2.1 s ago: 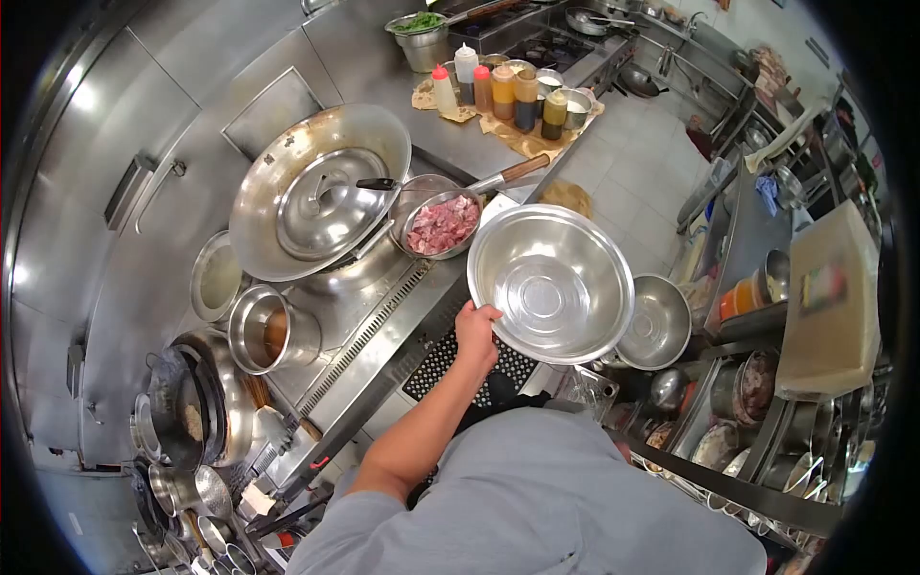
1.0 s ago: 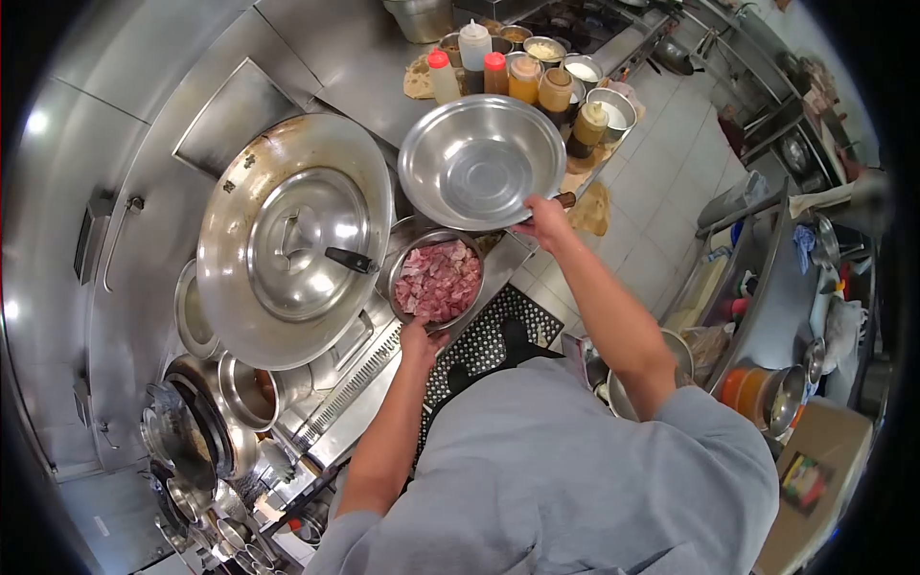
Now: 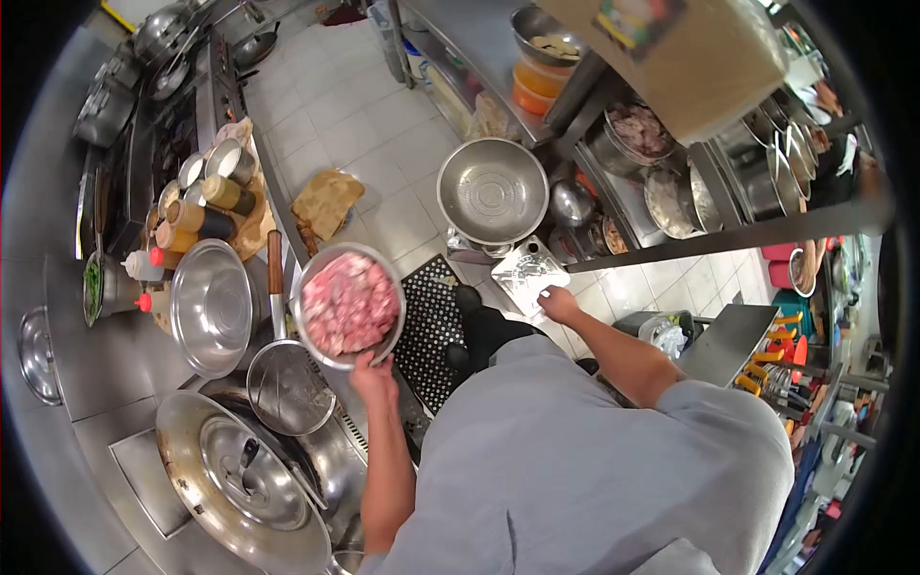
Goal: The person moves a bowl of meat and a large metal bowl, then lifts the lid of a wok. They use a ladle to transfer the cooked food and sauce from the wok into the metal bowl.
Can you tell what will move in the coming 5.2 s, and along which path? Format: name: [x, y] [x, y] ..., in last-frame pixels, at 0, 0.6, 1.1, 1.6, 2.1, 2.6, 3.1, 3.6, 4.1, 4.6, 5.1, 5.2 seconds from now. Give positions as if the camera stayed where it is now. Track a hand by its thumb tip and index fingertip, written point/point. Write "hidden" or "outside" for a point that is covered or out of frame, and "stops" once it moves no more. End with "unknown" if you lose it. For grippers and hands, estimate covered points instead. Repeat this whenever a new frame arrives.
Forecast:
metal bowl of raw meat: [348, 305] [489, 196] [494, 198] [492, 196] [488, 193] [488, 193] [488, 193] [488, 193] [488, 193] [488, 193] hidden hidden
wire strainer with wooden handle: [290, 387] [290, 387] [290, 387] [290, 387] [290, 387] [290, 387] [290, 387] [290, 387] [300, 376] [294, 360] [292, 375] [292, 375]
metal ladle with black handle: [246, 460] [246, 460] [246, 460] [246, 460] [246, 460] [246, 460] [246, 460] [246, 460] [246, 460] [246, 460] [247, 464] [239, 477]
left hand: [369, 350]/[366, 343] [483, 218]/[486, 217] [496, 215]/[495, 216] [487, 216]/[480, 223] [464, 231]/[460, 237] [443, 234]/[440, 240] [379, 312]/[380, 313] [348, 420]/[350, 416] [366, 465]/[371, 462] [248, 490]/[250, 496] [241, 452]/[247, 466] [238, 464]/[244, 478]
right hand: [536, 299]/[540, 296] [625, 368]/[620, 370] [624, 376]/[623, 380] [621, 326]/[619, 326] [635, 366]/[634, 359] [624, 352]/[620, 342] [565, 271]/[562, 272] [379, 279]/[372, 269] [282, 261]/[266, 260] [306, 256]/[298, 246] [236, 340]/[228, 334] [227, 391]/[230, 389]

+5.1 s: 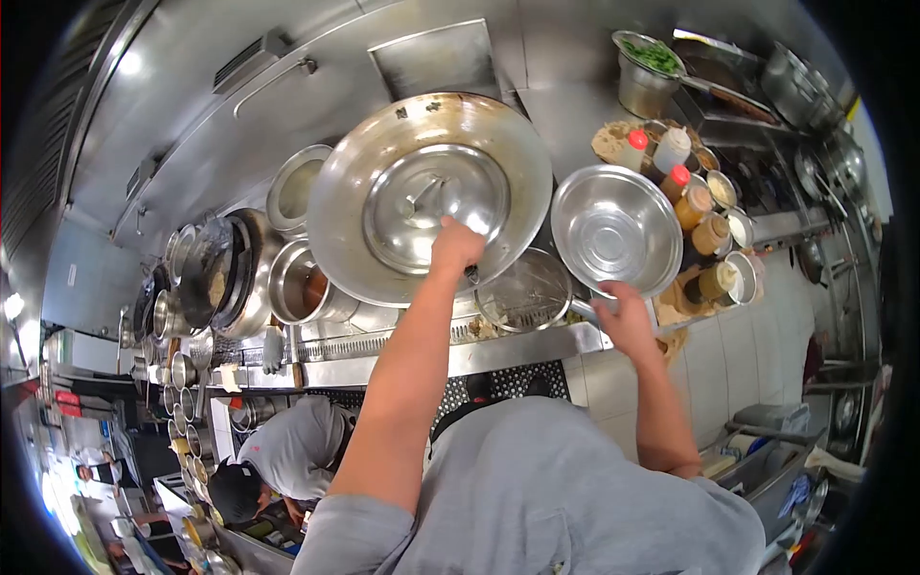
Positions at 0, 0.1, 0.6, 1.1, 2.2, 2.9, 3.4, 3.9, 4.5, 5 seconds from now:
round metal wok lid: [434, 206] [434, 206] [434, 206] [430, 168] [565, 133] stops
metal ladle with black handle: [454, 230] [441, 218] [480, 208] [611, 258] [647, 310] [547, 139] [374, 174] [395, 200] [403, 187] [483, 172]
left hand: [474, 246]/[453, 234] [462, 239]/[442, 230] [437, 204]/[428, 185] [411, 149]/[402, 146] [567, 113]/[563, 116] [554, 181]/[559, 187] [358, 197]/[353, 196] [397, 208]/[395, 210] [391, 189]/[389, 204] [465, 176]/[461, 191]
right hand: [596, 306]/[602, 290] [554, 292]/[551, 281] [477, 235]/[472, 241] [613, 323]/[609, 310] [658, 358]/[656, 349] [543, 213]/[563, 177] [665, 279]/[680, 277] [654, 282]/[652, 277] [655, 283]/[653, 273] [637, 276]/[634, 273]

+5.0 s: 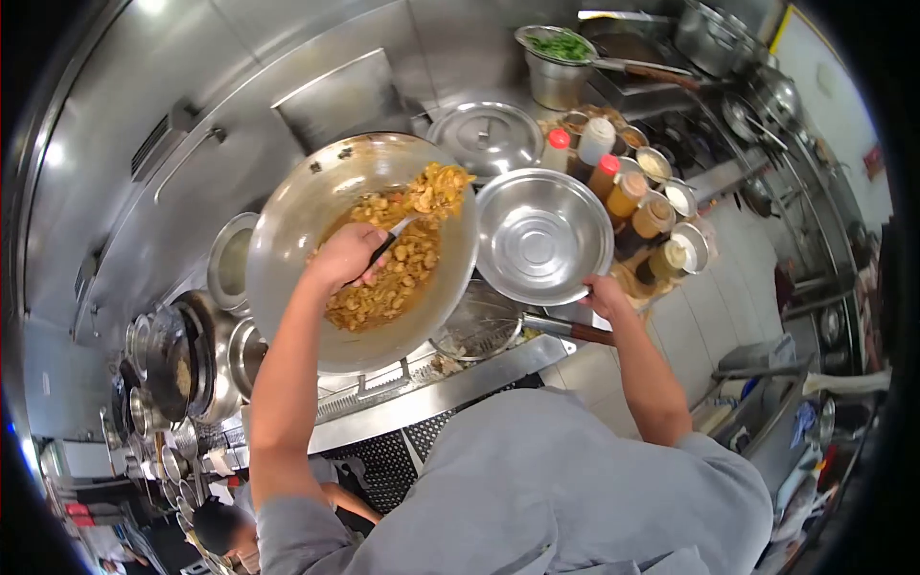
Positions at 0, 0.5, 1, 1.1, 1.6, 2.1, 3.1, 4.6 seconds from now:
large metal bowl: [542, 237] [541, 238] [546, 240] [546, 239] [547, 236] [573, 245] [526, 198] [514, 193]
metal ladle with black handle: [404, 224] [537, 218] [289, 271] [302, 280] [350, 286] [324, 277] [457, 206] [335, 284]
left hand: [385, 237]/[385, 252] [519, 237]/[516, 230] [290, 298]/[284, 292] [302, 305]/[296, 301] [349, 294]/[350, 295] [315, 290]/[317, 291] [423, 250]/[421, 237] [330, 298]/[332, 297]
right hand: [584, 277]/[581, 275] [583, 281]/[582, 273] [582, 284]/[578, 281] [582, 283]/[579, 280] [581, 281]/[577, 280] [618, 305]/[617, 296] [594, 253]/[588, 245] [585, 240]/[578, 235]

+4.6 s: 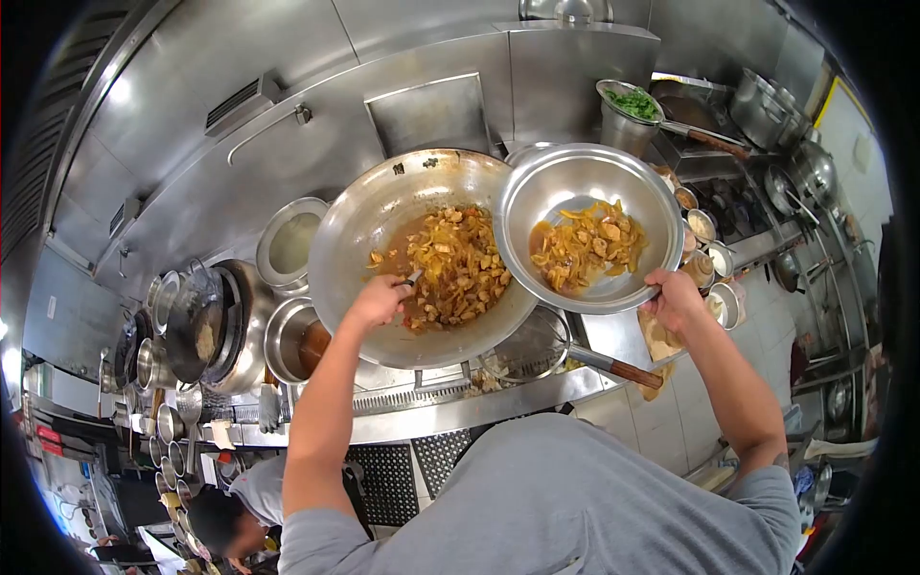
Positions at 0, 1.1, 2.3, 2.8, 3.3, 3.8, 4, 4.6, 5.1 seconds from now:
metal ladle with black handle: [415, 276] [451, 200] [408, 260] [486, 203] [500, 193] [414, 202] [388, 206] [432, 232] [427, 273]
left hand: [409, 288]/[408, 288] [424, 243]/[420, 227] [399, 270]/[399, 270] [464, 221]/[458, 227] [473, 245]/[469, 224] [451, 281]/[448, 274] [374, 259]/[371, 260] [414, 250]/[413, 244] [414, 281]/[418, 283]

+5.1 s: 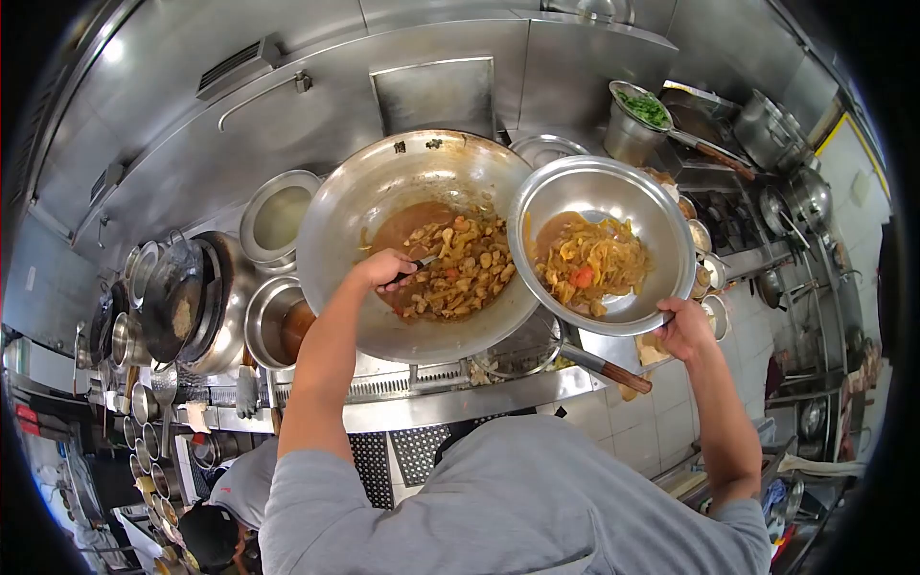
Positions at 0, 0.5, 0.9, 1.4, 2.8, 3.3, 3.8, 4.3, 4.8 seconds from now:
metal ladle with black handle: [427, 262] [405, 211] [538, 232] [449, 195] [411, 257] [524, 198] [520, 193] [402, 249] [446, 278]
left hand: [414, 269]/[416, 272] [377, 219]/[372, 230] [514, 235]/[501, 238] [424, 243]/[421, 216] [401, 264]/[396, 272] [500, 211]/[486, 219] [480, 236]/[472, 213] [402, 270]/[390, 266] [441, 280]/[441, 286]

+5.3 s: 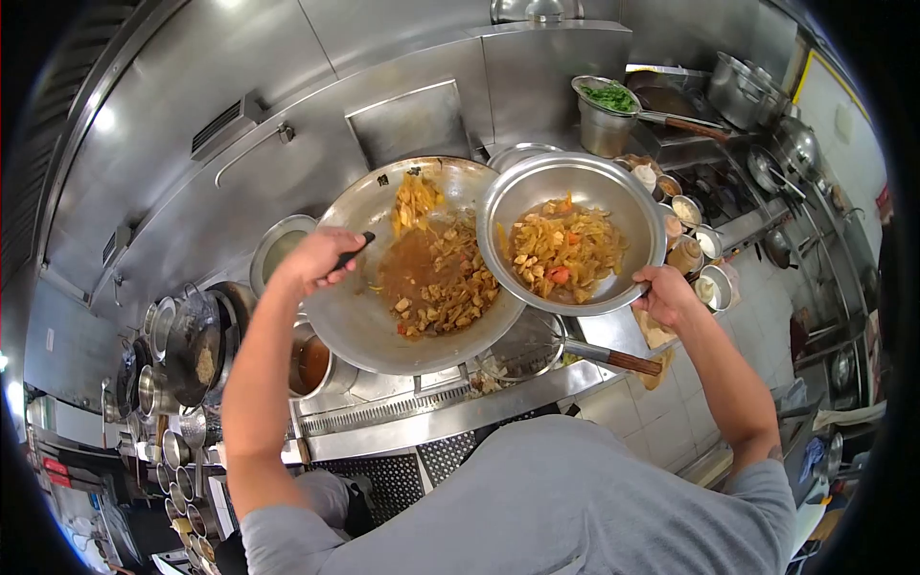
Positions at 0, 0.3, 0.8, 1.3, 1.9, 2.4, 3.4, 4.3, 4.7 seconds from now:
metal ladle with black handle: [384, 226] [470, 206] [453, 198] [407, 257] [437, 296] [385, 257] [391, 261] [449, 305] [413, 288]
left hand: [363, 240]/[365, 248] [446, 220]/[439, 228] [430, 244]/[423, 229] [405, 279]/[395, 274] [426, 306]/[428, 310] [361, 272]/[365, 275] [373, 293]/[363, 284] [447, 313]/[448, 318] [402, 300]/[404, 301]

